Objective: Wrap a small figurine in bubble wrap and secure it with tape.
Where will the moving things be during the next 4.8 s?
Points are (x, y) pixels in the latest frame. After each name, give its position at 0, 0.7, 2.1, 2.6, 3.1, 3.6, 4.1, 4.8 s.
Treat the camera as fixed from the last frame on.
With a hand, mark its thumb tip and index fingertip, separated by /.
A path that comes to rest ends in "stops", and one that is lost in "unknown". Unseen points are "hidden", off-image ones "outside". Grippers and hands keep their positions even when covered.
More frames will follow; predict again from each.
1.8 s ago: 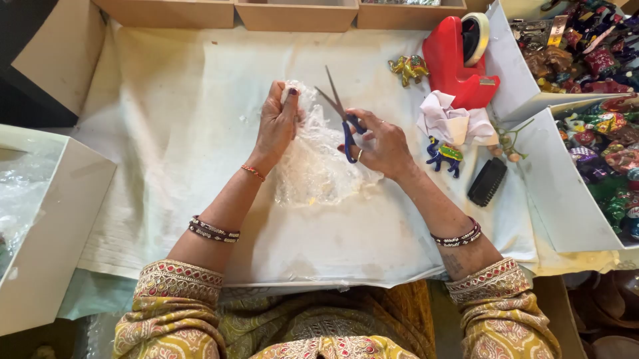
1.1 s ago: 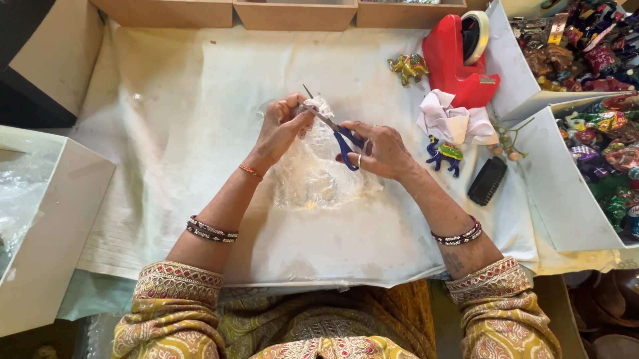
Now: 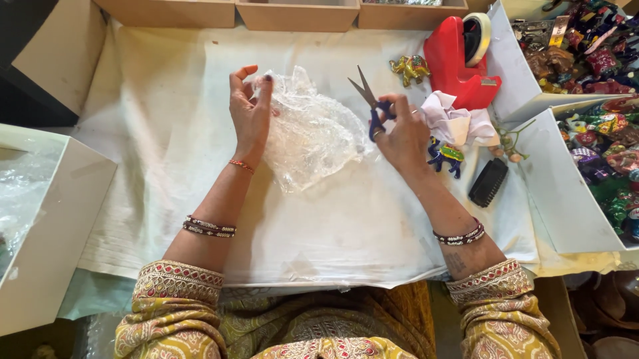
blue-handled scissors: (373, 105) (375, 101) (372, 105) (371, 105) (377, 101) (356, 134) (349, 117) (354, 113)
clear bubble wrap sheet: (312, 132) (314, 127) (340, 164) (322, 143) (329, 143) (331, 143) (320, 140) (325, 144)
left hand: (268, 77)/(257, 68) (244, 83)/(239, 60) (326, 152)/(328, 140) (237, 77)/(237, 69) (336, 159)/(327, 112) (337, 157)/(336, 132) (282, 110)/(264, 87) (295, 144)/(302, 127)
right hand: (372, 120)/(383, 99) (362, 123)/(376, 101) (371, 123)/(378, 97) (369, 124)/(378, 97) (369, 119)/(382, 95) (345, 145)/(349, 115) (351, 139)/(358, 111) (350, 137)/(360, 112)

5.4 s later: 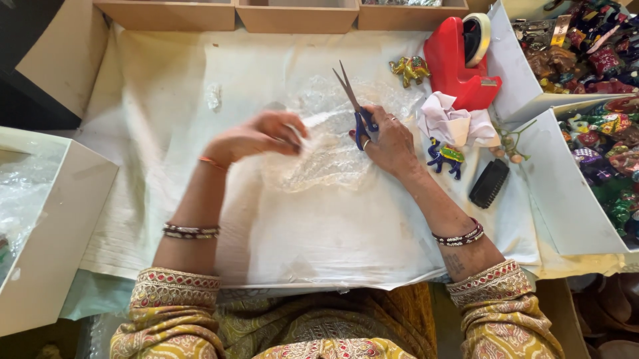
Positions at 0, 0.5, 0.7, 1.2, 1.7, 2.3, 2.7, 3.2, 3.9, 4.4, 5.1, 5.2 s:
blue-handled scissors: (358, 110) (360, 108) (360, 108) (359, 112) (374, 101) (385, 96) (367, 104) (374, 96) (341, 125) stops
clear bubble wrap sheet: (327, 140) (333, 126) (323, 128) (321, 128) (305, 111) (315, 135) (322, 164) (319, 158) (323, 153) (315, 129) (313, 144) (313, 145)
left hand: (290, 149)/(304, 136) (319, 142)/(325, 110) (272, 115)/(265, 89) (274, 93)/(272, 108) (253, 99)/(245, 82) (347, 182)/(346, 178) (341, 143)/(348, 124) (304, 127)/(292, 109) (287, 114)/(278, 106) (244, 81)/(242, 85) (302, 118)/(303, 93) (303, 128)/(294, 90)
right hand: (351, 134)/(364, 111) (354, 132)/(367, 107) (354, 134)/(367, 109) (354, 134)/(366, 110) (361, 120)/(380, 98) (367, 115)/(388, 96) (363, 125)/(375, 103) (365, 119)/(380, 94) (352, 144)/(349, 119) (352, 144)/(349, 119) (356, 146)/(352, 117) (357, 142)/(353, 115)

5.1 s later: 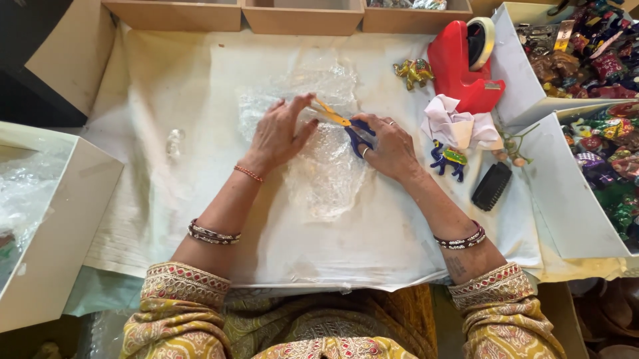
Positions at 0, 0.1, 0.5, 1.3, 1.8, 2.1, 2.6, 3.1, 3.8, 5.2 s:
blue-handled scissors: (348, 124) (350, 122) (349, 121) (369, 105) (342, 129) (342, 131) (346, 124) (345, 127) (343, 132) (344, 133)
clear bubble wrap sheet: (318, 145) (318, 145) (315, 144) (338, 144) (336, 148) (333, 147) (338, 148) (341, 156) (345, 159) (351, 168)
left hand: (307, 117)/(309, 92) (308, 128)/(300, 90) (285, 113)/(276, 90) (291, 115)/(284, 96) (286, 97)/(282, 84) (270, 91)/(258, 77) (292, 106)/(279, 80) (300, 101)/(306, 100) (314, 118)/(317, 117) (309, 110)/(314, 116)
right hand: (360, 146)/(357, 118) (361, 142)/(359, 116) (359, 142)/(360, 115) (363, 123)/(378, 99) (353, 151)/(350, 120) (353, 151)/(348, 122) (355, 148)/(354, 117) (350, 150)/(352, 118) (353, 155)/(350, 123) (344, 161)/(349, 125)

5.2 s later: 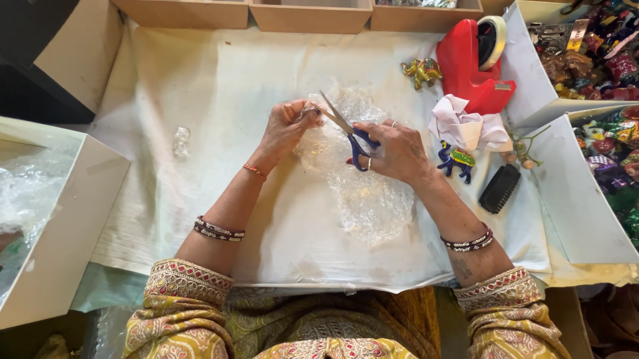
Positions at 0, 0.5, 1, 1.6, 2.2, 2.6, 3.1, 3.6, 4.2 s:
blue-handled scissors: (351, 133) (348, 137) (357, 126) (363, 118) (380, 108) (399, 96) (403, 96) (360, 124) (356, 128)
clear bubble wrap sheet: (357, 168) (359, 171) (359, 169) (350, 160) (347, 156) (347, 153) (345, 173) (339, 176) (336, 178)
left hand: (316, 109)/(321, 116) (327, 122)/(326, 129) (318, 110)/(321, 117) (291, 99)/(296, 78) (318, 129)/(300, 94) (343, 147)/(349, 114) (353, 152)/(344, 147) (316, 118)/(314, 106) (302, 115)/(285, 96)
right hand: (351, 161)/(356, 125) (352, 164)/(354, 130) (356, 150)/(364, 121) (354, 147)/(368, 118) (363, 131)/(383, 109) (379, 117)/(396, 99) (380, 117)/(398, 94) (350, 154)/(363, 119) (350, 157)/(361, 122)

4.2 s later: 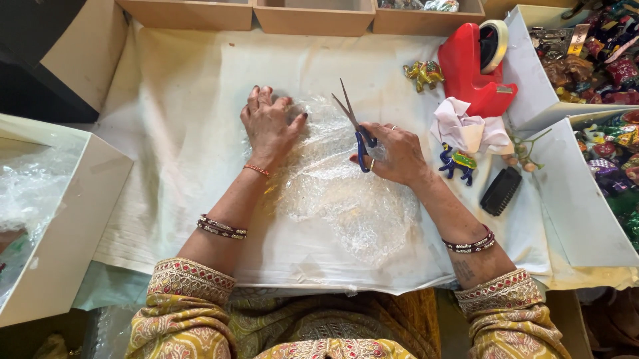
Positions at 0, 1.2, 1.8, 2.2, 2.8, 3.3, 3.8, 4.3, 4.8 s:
blue-handled scissors: (357, 130) (357, 130) (354, 133) (353, 137) (352, 137) (354, 133) (349, 138) stops
clear bubble wrap sheet: (337, 179) (342, 184) (342, 187) (345, 189) (345, 191) (338, 174) (335, 169) (331, 179) (331, 181)
left hand: (303, 117)/(287, 98) (298, 94)/(304, 98) (313, 113)/(304, 92) (320, 119)/(312, 83) (322, 122)/(313, 81) (317, 107)/(318, 113) (322, 119)/(324, 122) (318, 126)/(319, 126) (317, 126)/(316, 129)
right hand: (351, 159)/(362, 124) (356, 157)/(363, 124) (358, 159)/(362, 128) (359, 162)/(360, 132) (362, 161)/(360, 131) (366, 155)/(361, 129) (369, 151)/(366, 132) (361, 155)/(356, 135) (360, 162)/(355, 137)

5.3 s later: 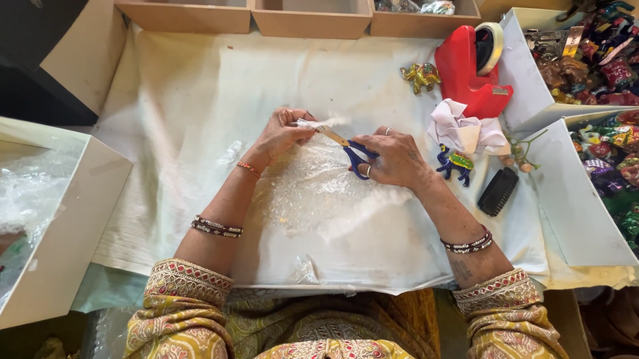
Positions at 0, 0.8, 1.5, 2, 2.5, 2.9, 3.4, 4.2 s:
blue-handled scissors: (347, 146) (349, 144) (350, 139) (348, 144) (348, 141) (352, 133) (347, 143) (347, 135)
clear bubble wrap sheet: (327, 185) (342, 202) (344, 204) (344, 204) (344, 203) (335, 196) stops
left hand: (315, 128)/(317, 130) (319, 127)/(319, 126) (321, 125)/(316, 131) (326, 128)/(328, 129) (321, 130)/(319, 93) (279, 86)/(254, 65) (303, 104)/(305, 106) (264, 98)/(253, 83)
right hand: (361, 166)/(355, 139) (363, 165)/(355, 139) (360, 158)/(359, 133) (362, 168)/(356, 141) (360, 164)/(357, 136) (360, 154)/(363, 127) (358, 167)/(355, 139) (354, 161)/(356, 132)

